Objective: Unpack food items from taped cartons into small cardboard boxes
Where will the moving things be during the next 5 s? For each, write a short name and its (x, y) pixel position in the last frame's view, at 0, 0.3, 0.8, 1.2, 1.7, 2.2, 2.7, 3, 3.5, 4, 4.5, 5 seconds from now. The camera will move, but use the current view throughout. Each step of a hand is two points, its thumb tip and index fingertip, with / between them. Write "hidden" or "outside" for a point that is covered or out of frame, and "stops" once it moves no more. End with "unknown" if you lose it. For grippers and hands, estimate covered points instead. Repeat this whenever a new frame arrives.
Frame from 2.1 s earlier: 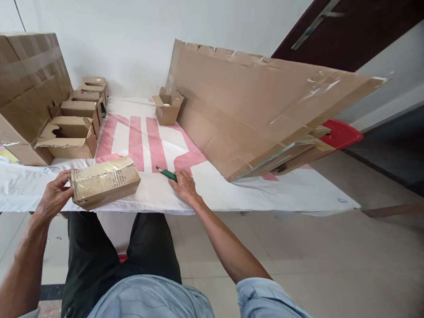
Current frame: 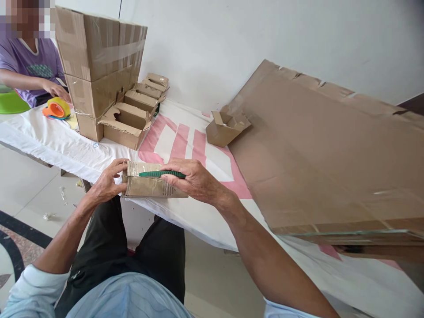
small taped cardboard carton: (155, 181) (155, 181) (154, 180) (152, 180) (155, 180) (155, 180) (153, 181) (154, 181) (154, 177) (153, 174) (152, 171) (150, 171)
green utility knife: (160, 174) (158, 171) (153, 169) (150, 171) (181, 176) (167, 172) (156, 173) (180, 172) (218, 171) (206, 193) (218, 203) (218, 203)
left hand: (128, 185)/(136, 171) (128, 185)/(136, 171) (127, 182)/(134, 170) (127, 182)/(132, 171) (125, 184)/(132, 178) (128, 185)/(136, 174) (127, 185)/(135, 174) (127, 185)/(136, 174) (129, 181)/(134, 168) (135, 177)/(135, 158) (133, 186)/(131, 147) (129, 183)/(131, 150)
right hand: (161, 175)/(155, 177) (160, 172)/(155, 176) (157, 168)/(158, 174) (155, 170)/(152, 174) (183, 175)/(173, 176) (166, 173)/(160, 177) (159, 173)/(160, 178) unknown

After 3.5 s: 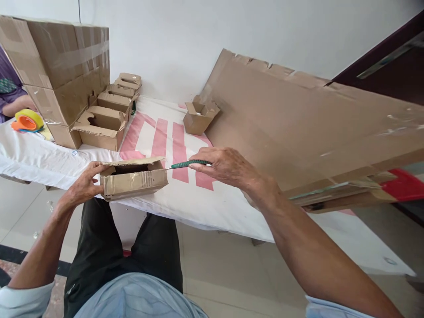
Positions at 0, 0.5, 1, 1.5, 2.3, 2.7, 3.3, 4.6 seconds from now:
green utility knife: (187, 163) (189, 184) (207, 194) stops
left hand: (110, 187)/(113, 172) (114, 182)/(113, 163) (113, 191)/(109, 153) (110, 188)/(109, 155) (112, 192)/(114, 157) (113, 190)/(113, 154) (114, 191)/(115, 155) (113, 192)/(117, 157)
right hand: (190, 163)/(190, 167) (189, 189)/(187, 186) (156, 177)/(157, 164) (143, 179)/(141, 166) (137, 170)/(134, 174) (142, 168)/(146, 166) (149, 170)/(144, 163) (143, 179)/(140, 173)

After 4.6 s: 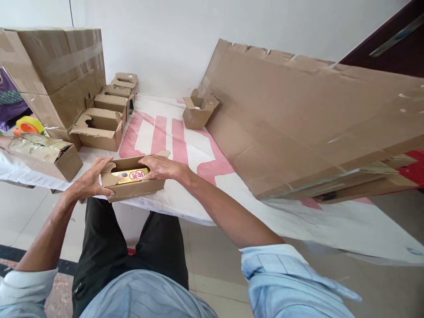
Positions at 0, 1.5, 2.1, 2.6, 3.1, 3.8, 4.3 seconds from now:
small taped cardboard carton: (132, 179) (138, 181) (142, 183) stops
yellow snack box: (131, 176) (140, 147) (132, 158) (113, 137) (122, 141) (122, 134) (122, 137)
left hand: (114, 192)/(116, 157) (109, 163)/(108, 150) (127, 161)/(123, 145) (107, 144)/(99, 137) (114, 154)/(104, 146) (117, 146)/(110, 138) (118, 147)/(112, 142)
right hand: (143, 178)/(140, 172) (160, 135)/(156, 126) (141, 126)/(137, 118) (126, 155)/(129, 145) (133, 142)/(135, 126) (132, 136)/(131, 123) (131, 139)/(132, 127)

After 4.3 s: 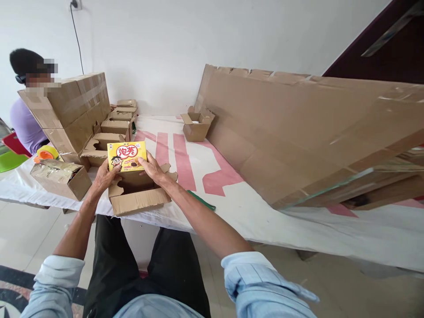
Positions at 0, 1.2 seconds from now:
right hand: (135, 158)/(136, 147) (141, 165)/(141, 150)

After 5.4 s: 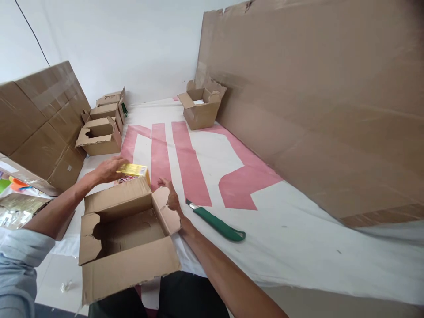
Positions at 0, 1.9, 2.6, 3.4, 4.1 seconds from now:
small taped cardboard carton: (127, 237) (129, 221) (117, 207) (114, 209) (117, 214)
yellow snack box: (132, 172) (102, 152) stops
left hand: (123, 174)/(128, 167) (125, 271)/(123, 257) (91, 242)/(92, 236) (91, 240)/(91, 233) (95, 242)/(95, 241)
right hand: (155, 194)/(153, 179) (155, 195)/(152, 184) (152, 191)/(152, 182) (136, 229)/(132, 200) (138, 249)/(140, 215)

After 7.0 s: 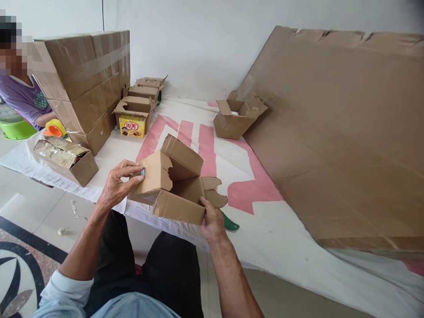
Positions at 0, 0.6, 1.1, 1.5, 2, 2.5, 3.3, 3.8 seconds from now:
small taped cardboard carton: (174, 183) (173, 182) (167, 173) (154, 172) (127, 138) (126, 124) (126, 129) (124, 129)
left hand: (145, 178)/(146, 171) (138, 172)/(145, 170) (149, 198)/(155, 181) (141, 191)/(144, 185) (119, 150)/(121, 149) (121, 134)/(121, 128) (123, 149)/(129, 136) (58, 136)/(47, 133)
right hand: (197, 195)/(199, 198) (196, 194)/(195, 196) (190, 182)/(184, 181) (176, 189)/(171, 181) (174, 193)/(170, 191) (177, 192)/(172, 191) (175, 196)/(172, 195) (175, 196)/(172, 195)

